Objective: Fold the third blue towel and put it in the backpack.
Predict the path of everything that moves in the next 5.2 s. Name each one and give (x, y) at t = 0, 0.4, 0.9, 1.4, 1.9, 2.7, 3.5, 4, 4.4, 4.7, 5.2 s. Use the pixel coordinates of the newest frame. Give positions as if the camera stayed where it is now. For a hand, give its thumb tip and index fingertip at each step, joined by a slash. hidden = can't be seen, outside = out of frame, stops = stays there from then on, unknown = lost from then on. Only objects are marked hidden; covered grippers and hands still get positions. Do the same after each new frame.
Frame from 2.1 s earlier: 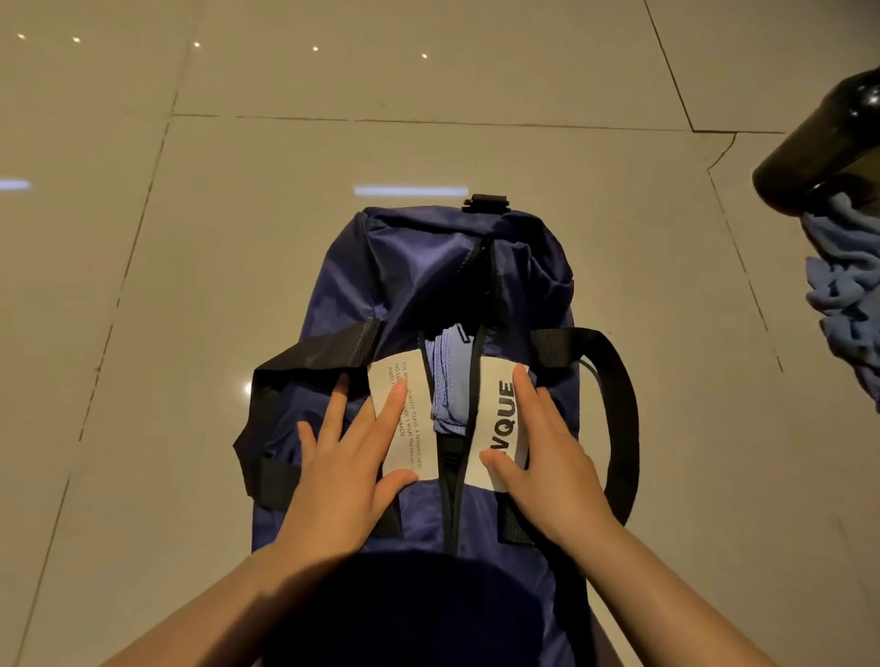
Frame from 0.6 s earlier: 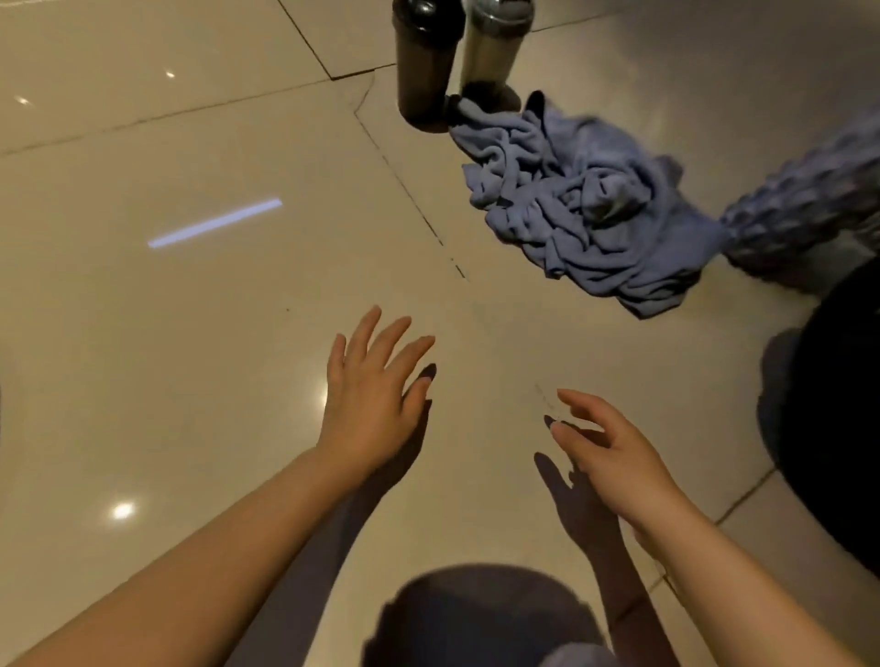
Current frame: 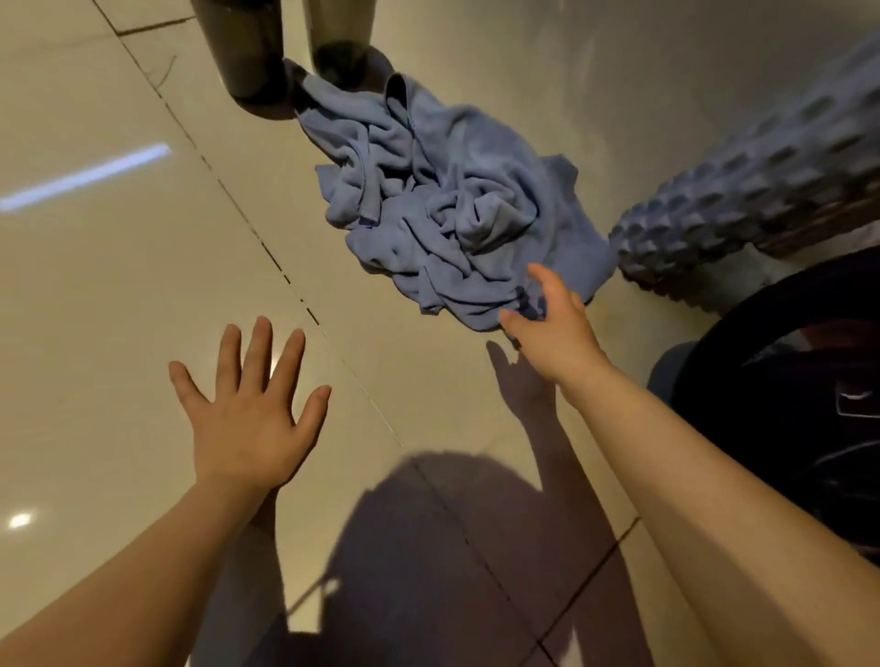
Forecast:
blue microfiber towel: (474, 234) (472, 234) (461, 273) hidden hidden hidden hidden hidden hidden hidden hidden
right hand: (501, 304)/(527, 262) (522, 254)/(530, 232) (541, 254)/(537, 218) unknown

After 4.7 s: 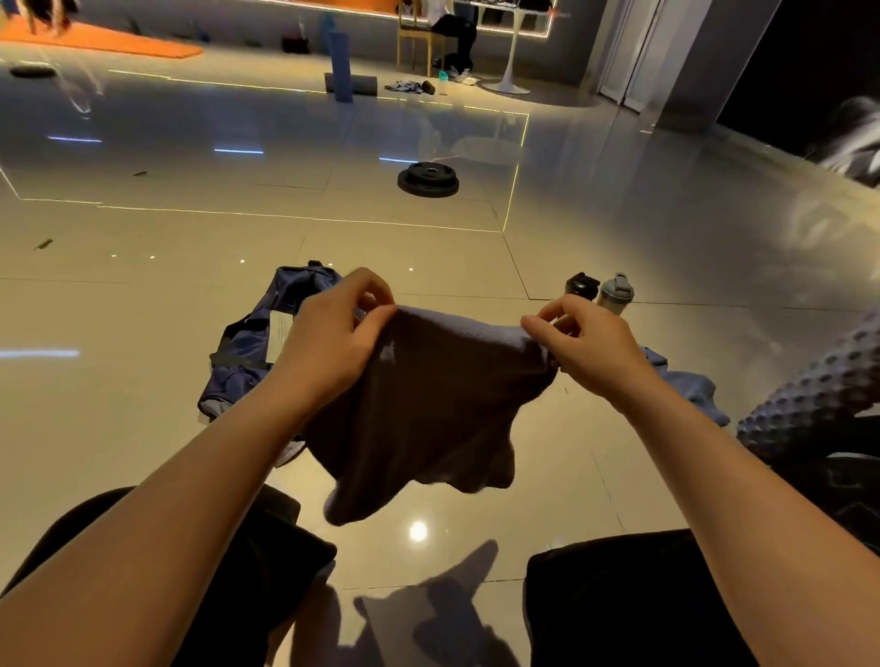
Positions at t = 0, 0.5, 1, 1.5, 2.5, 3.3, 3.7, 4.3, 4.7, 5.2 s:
blue microfiber towel: (429, 406) (402, 377) (506, 474) (398, 454) (466, 418) (448, 422) (473, 459) (426, 420) (392, 426) (381, 411)
left hand: (392, 300)/(392, 298) (320, 278)/(320, 277) (473, 388)/(474, 388) (466, 323)/(472, 333) (325, 339)/(326, 332) (308, 313)/(318, 304) (449, 355)/(448, 342) (394, 299)/(393, 302) (308, 277)/(306, 279) (267, 282)/(263, 277)
right hand: (522, 320)/(534, 319) (503, 323)/(501, 335) (491, 304)/(494, 313) (443, 350)/(442, 352) (559, 311)/(557, 312) (555, 303)/(547, 313) (465, 321)/(460, 325) (491, 349)/(479, 347) (455, 405)/(448, 407) (461, 383)/(457, 377)

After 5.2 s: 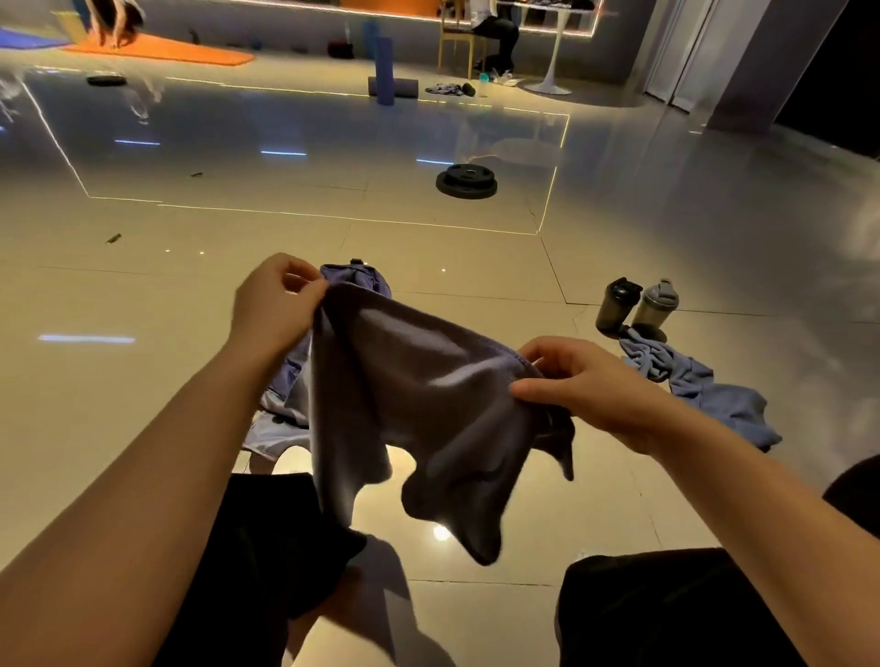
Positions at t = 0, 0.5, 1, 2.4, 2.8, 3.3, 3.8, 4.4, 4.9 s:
blue microfiber towel: (426, 406) (492, 486) (495, 468) (500, 430) (484, 432) (508, 435) (636, 307) (526, 370) (524, 406)
left hand: (323, 279)/(320, 273) (503, 343)/(488, 328) (517, 358)/(521, 346) (453, 369)/(447, 367) (399, 358)/(419, 337) (317, 305)/(320, 287) outside (483, 235)/(482, 232) (478, 375)/(479, 381)
right hand: (507, 383)/(502, 377) (534, 361)/(514, 302) (550, 325)/(540, 297) (620, 295)/(617, 288) (640, 296)/(638, 289) (792, 288)/(724, 292) outside (634, 274)/(633, 257) (601, 393)/(594, 387)

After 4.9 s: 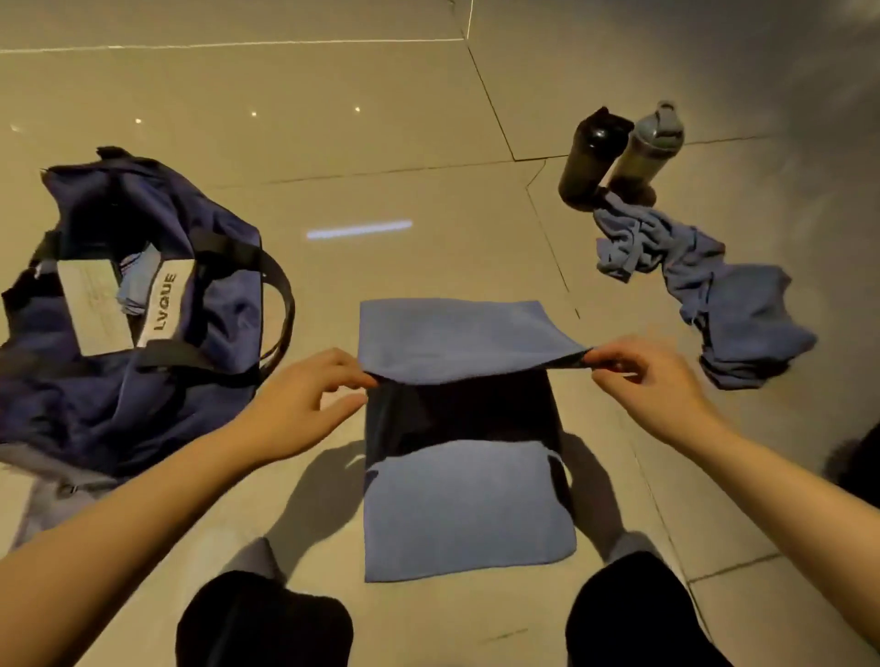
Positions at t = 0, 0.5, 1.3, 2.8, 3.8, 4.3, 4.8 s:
blue microfiber towel: (465, 426) (459, 434) (460, 451) (455, 435) (448, 419) (448, 417) (524, 408)
left hand: (370, 394)/(380, 387) (356, 549)/(367, 508) (370, 580)/(378, 565) (366, 505)/(358, 498) (355, 454)/(351, 454) (350, 463)/(347, 461) (244, 307)/(245, 288)
right hand: (594, 371)/(583, 361) (570, 513)/(549, 482) (600, 583)/(572, 554) (567, 489)/(570, 489) (546, 472)/(550, 471) (552, 465)/(556, 464) (858, 336)/(868, 323)

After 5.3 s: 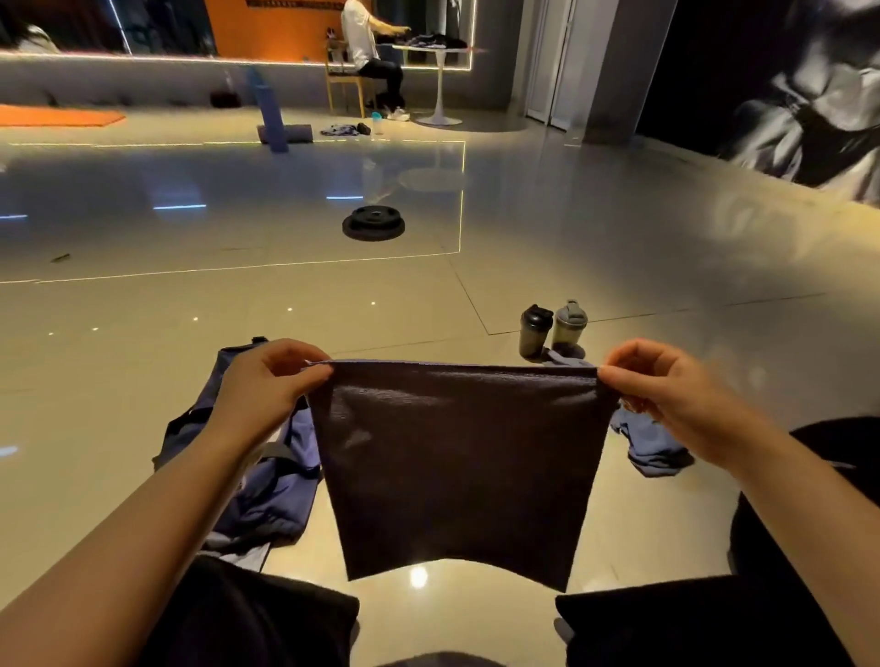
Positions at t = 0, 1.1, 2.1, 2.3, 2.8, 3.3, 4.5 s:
blue microfiber towel: (461, 468) (468, 549) (449, 500) (449, 495) (448, 503) (448, 500) (453, 542)
left hand: (329, 368)/(331, 361) (356, 437)/(353, 433) (367, 553)/(384, 541) (371, 540)/(387, 523) (370, 563)/(385, 542) (374, 561)/(386, 542) (380, 494)/(381, 485)
right hand: (593, 378)/(595, 379) (603, 452)/(601, 451) (522, 528)/(519, 527) (521, 514)/(518, 515) (529, 549)/(521, 543) (521, 526)/(516, 526) (524, 485)/(521, 482)

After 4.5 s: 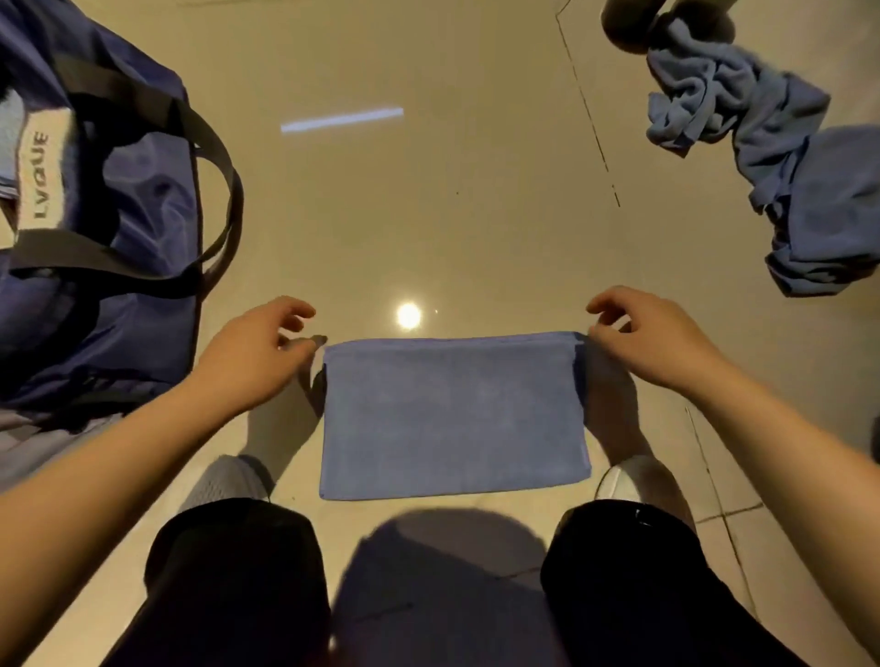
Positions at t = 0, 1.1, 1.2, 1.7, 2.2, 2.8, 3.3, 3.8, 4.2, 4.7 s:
blue microfiber towel: (454, 415) (447, 401) (443, 401) (431, 366) (454, 366) (474, 363) (473, 361) (526, 372) (481, 369) (541, 345)
left hand: (315, 337)/(318, 317) (350, 412)/(357, 353) (356, 417)/(368, 364) (414, 378)/(408, 301) (424, 411)/(422, 358) (447, 427)/(451, 372) (448, 438)/(445, 382) (480, 321)/(476, 281) (456, 394)/(450, 335) (508, 387)/(505, 320)
right hand: (596, 327)/(588, 317) (454, 454)/(448, 332) (451, 451)/(446, 331) (464, 351)/(460, 353) (493, 361)/(502, 357) (527, 360)/(538, 356) (506, 413)/(500, 417) (579, 332)/(555, 322) (539, 341)/(528, 316) (527, 404)/(540, 329)

